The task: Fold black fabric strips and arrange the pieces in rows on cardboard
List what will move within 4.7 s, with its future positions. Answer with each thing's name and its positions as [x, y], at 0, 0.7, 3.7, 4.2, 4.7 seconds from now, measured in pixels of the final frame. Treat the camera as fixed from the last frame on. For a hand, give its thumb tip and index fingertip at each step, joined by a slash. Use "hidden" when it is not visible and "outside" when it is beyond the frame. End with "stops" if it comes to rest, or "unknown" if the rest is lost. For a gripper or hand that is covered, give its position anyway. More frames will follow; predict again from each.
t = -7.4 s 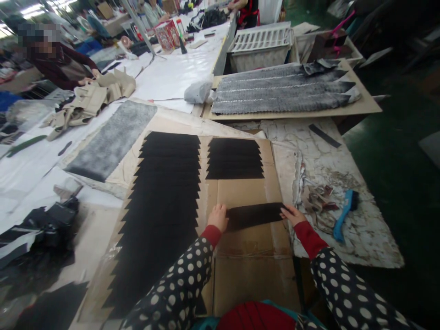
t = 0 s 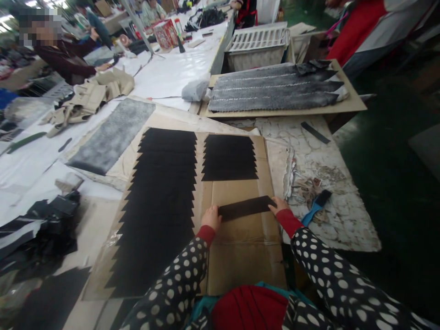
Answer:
black fabric strip: [245, 207] [243, 200] [231, 183] stops
left hand: [220, 217]/[218, 210] [215, 205]/[216, 204] [218, 220]/[223, 215] [219, 219]/[224, 215] [217, 215]/[217, 208]

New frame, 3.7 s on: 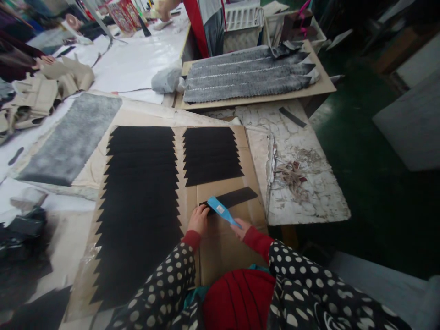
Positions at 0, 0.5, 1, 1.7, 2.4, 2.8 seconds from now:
blue-handled brush: hidden hidden [301, 193] [293, 188] stops
black fabric strip: [232, 199] [232, 199] [232, 199] [227, 201] [215, 184] [216, 184]
left hand: [204, 215]/[210, 209] [205, 214]/[210, 210] [203, 211]/[202, 204] [205, 226]/[210, 225] [190, 187]/[188, 183] [191, 187]/[189, 184]

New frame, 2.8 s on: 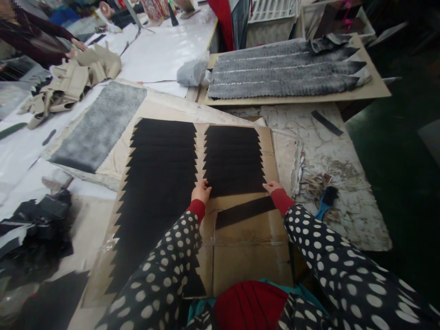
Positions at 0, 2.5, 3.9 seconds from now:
blue-handled brush: [325, 204] [310, 213] [333, 215]
left hand: [210, 188]/[207, 184] [218, 235]/[222, 229] [212, 208]/[212, 205]
right hand: [263, 185]/[265, 189] [303, 232]/[299, 232] [269, 207]/[269, 208]

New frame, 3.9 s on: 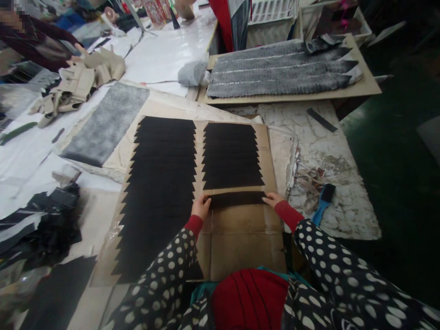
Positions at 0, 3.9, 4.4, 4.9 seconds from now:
stack of black fabric strips: [60, 295] [60, 295] [59, 319] outside
left hand: [210, 199]/[210, 196] [58, 297]/[51, 284] [39, 323]/[43, 314] unknown

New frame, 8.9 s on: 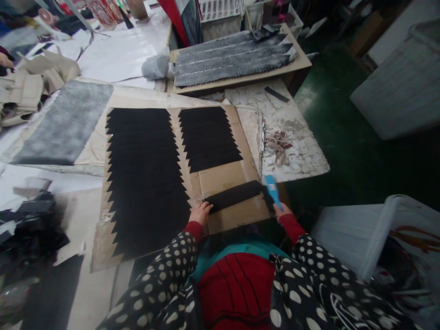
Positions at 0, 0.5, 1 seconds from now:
blue-handled brush: hidden [296, 189] [263, 191]

